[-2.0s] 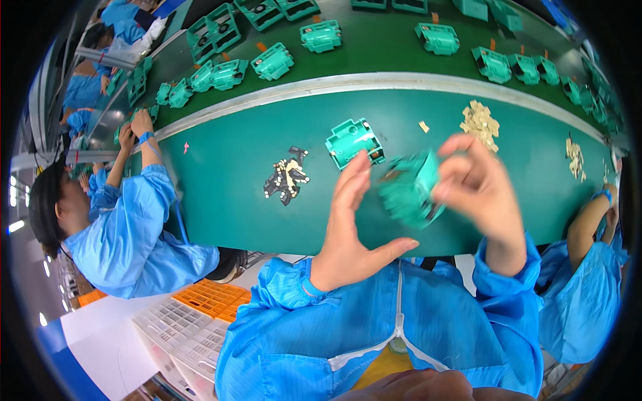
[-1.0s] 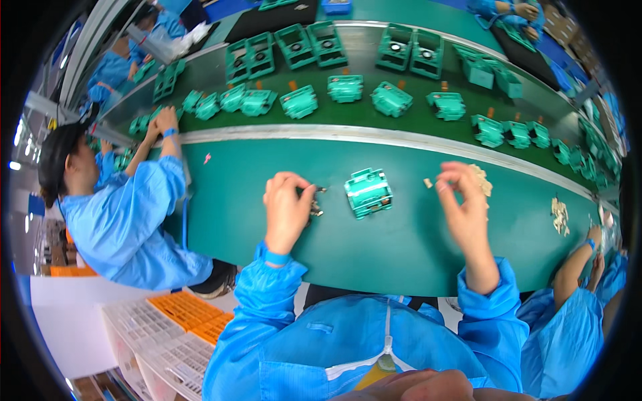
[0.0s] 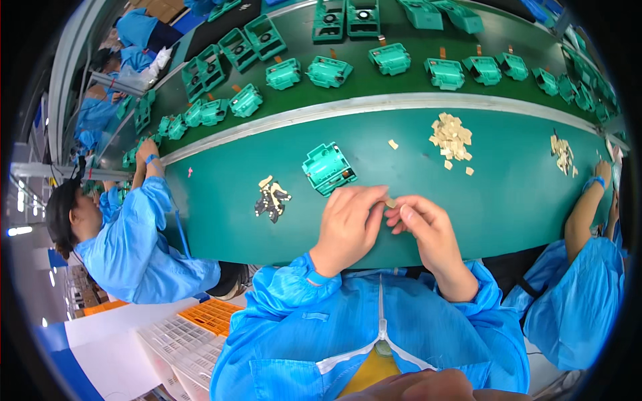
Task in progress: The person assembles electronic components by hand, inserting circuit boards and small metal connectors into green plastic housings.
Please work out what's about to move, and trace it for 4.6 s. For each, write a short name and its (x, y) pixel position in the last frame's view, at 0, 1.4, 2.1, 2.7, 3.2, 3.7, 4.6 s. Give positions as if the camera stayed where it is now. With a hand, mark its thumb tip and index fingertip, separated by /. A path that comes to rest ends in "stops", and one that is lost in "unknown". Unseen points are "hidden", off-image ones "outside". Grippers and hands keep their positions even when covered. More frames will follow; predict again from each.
small black flexible circuit strip: (389, 203) (435, 202) (455, 187) (448, 192) (441, 198) (434, 195) (422, 193)
small beige backing paper: hidden hidden hidden hidden hidden (441, 189) (466, 143)
left hand: (378, 203)/(382, 189) (425, 204)/(431, 200) (443, 152)/(442, 148) (438, 198)/(440, 192) (433, 205)/(436, 200) (424, 202)/(424, 197) (415, 201)/(417, 196)
right hand: (398, 212)/(389, 208) (435, 209)/(436, 203) (462, 191)/(458, 183) (455, 197)/(459, 193) (445, 205)/(448, 200) (445, 190)/(447, 187) (469, 141)/(470, 140)

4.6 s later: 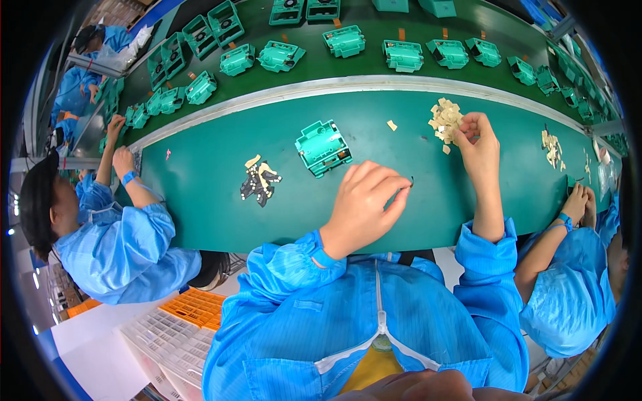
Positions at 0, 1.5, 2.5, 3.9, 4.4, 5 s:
green plastic housing: (323, 147) (357, 178) (394, 195) stops
small black flexible circuit strip: (411, 181) (409, 202) (413, 211) (418, 211) stops
left hand: (403, 190)/(406, 185) (362, 204)/(344, 145) (397, 217)/(400, 171) stops
right hand: (460, 127)/(461, 126) (414, 203)/(420, 200) (417, 217)/(426, 212) stops

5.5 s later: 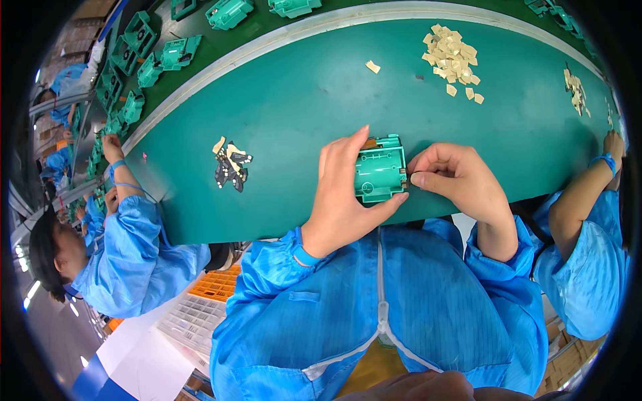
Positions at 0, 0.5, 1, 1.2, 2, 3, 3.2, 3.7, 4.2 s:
green plastic housing: (380, 170) (376, 180) (386, 174) (388, 172) (386, 173) (387, 172) (386, 172) (385, 168) (372, 150)
small black flexible circuit strip: (409, 175) (402, 191) (399, 197) (398, 196) (390, 198) (390, 193) (389, 193) (391, 188) (399, 159)
left hand: (395, 196)/(369, 126) (393, 216)/(359, 140) (389, 213)/(359, 135) (386, 209)/(363, 135) (378, 207)/(369, 150) (379, 207)/(366, 152) (377, 208)/(366, 153) (382, 207)/(359, 145) (388, 188)/(344, 122)
right hand: (414, 177)/(417, 176) (408, 196)/(410, 194) (408, 199)/(410, 195) (407, 198)/(411, 193) (404, 196)/(411, 194) (396, 198)/(417, 171) (396, 198)/(416, 171) (396, 176)/(414, 157) (417, 148)/(409, 115)

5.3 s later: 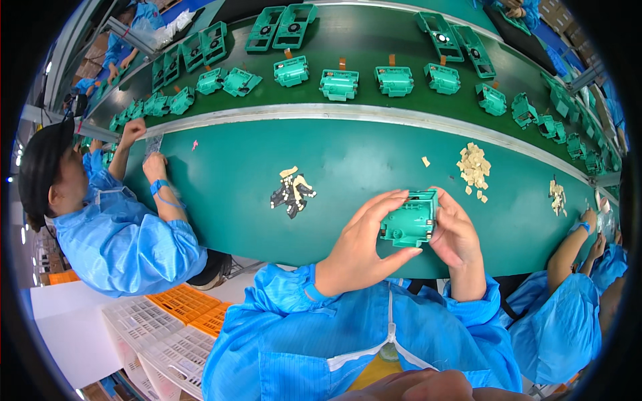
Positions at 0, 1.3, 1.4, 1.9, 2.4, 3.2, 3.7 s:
green plastic housing: (408, 218) (459, 100) stops
small black flexible circuit strip: hidden (294, 170) (295, 170) (312, 157) (435, 190) (434, 187) (444, 187)
left hand: (414, 252)/(406, 201) (285, 174)/(278, 170) (287, 170)/(277, 168) (306, 162)/(300, 156) (436, 194)/(435, 177) (431, 189)/(426, 181) (442, 194)/(444, 188)
right hand: (437, 215)/(427, 185) (432, 191)/(433, 185) (431, 190)/(431, 188) (436, 196)/(438, 191) (437, 195)/(437, 194) (439, 195)/(437, 190) (447, 190)/(445, 184)

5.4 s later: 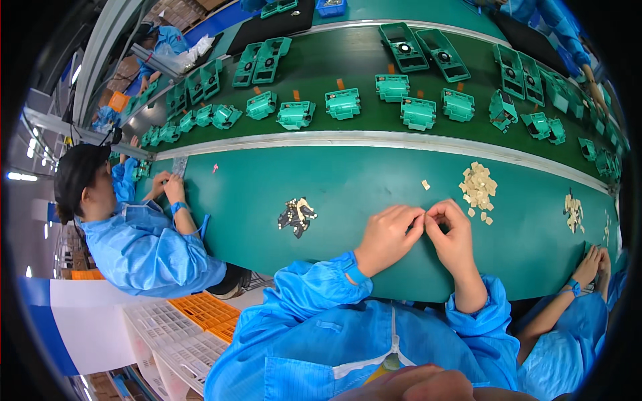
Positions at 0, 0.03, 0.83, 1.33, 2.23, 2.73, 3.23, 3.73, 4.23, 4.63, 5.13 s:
small black flexible circuit strip: (425, 213) (426, 213) (435, 208) (480, 212) (474, 205) (470, 212) (470, 217) (475, 218) (479, 218) (480, 215) (485, 205)
small beige backing paper: hidden hidden (457, 208) (501, 198) (522, 198) stops
left hand: (420, 219)/(421, 213) (420, 219)/(421, 213) (420, 209)/(418, 205) (456, 193)/(452, 193) (466, 211)/(467, 205) (460, 215)/(466, 212) (459, 223)/(465, 219) (464, 222)/(469, 219) (470, 222)/(474, 218) (471, 219)/(475, 216) (478, 209)/(481, 206)
right hand: (427, 219)/(429, 215) (427, 219)/(429, 216) (442, 210)/(441, 211) (490, 207)/(488, 206) (479, 209)/(480, 205) (473, 220)/(476, 215) (472, 223)/(477, 219) (477, 225)/(480, 219) (482, 225)/(484, 220) (483, 220)/(486, 217) (511, 195)/(511, 197)

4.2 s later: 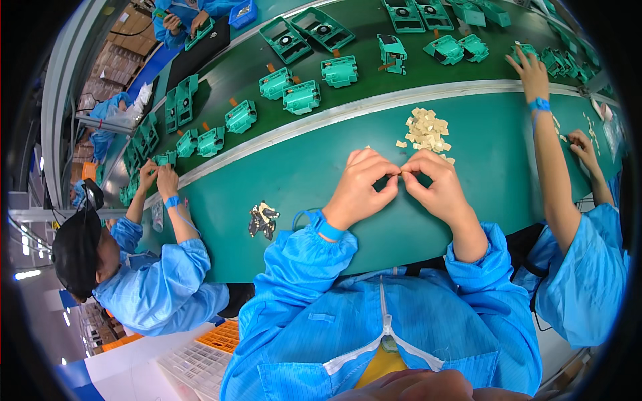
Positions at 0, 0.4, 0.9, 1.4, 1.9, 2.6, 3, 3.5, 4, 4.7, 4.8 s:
green plastic housing: (392, 53) (392, 53) (392, 53) (392, 53) (392, 53) (392, 53) (392, 53) (390, 129) (391, 186) (393, 201) (394, 201)
small black flexible circuit strip: (400, 172) (403, 168) (399, 157) (373, 161) (379, 163) (387, 166) (403, 159) (426, 149) (451, 139) (424, 205) (422, 205)
small beige backing paper: hidden hidden hidden (382, 155) (435, 128) hidden hidden hidden hidden hidden hidden
left hand: (392, 179)/(394, 174) (396, 175)/(397, 171) (392, 164)/(394, 160) (358, 179)/(363, 168) (355, 182)/(358, 174) (373, 184)/(377, 173) (376, 183)/(376, 169) (340, 171)/(339, 162) (390, 204)/(390, 162) (404, 221)/(396, 183) (403, 221)/(398, 184)
right hand: (406, 178)/(406, 172) (409, 172)/(410, 168) (440, 133)/(443, 135) (388, 151)/(387, 161) (436, 125)/(445, 128) (380, 156)/(397, 171) (385, 73)/(392, 68) (393, 108)/(382, 82) (447, 149)/(446, 145) (421, 208)/(432, 205) (419, 208)/(429, 205)

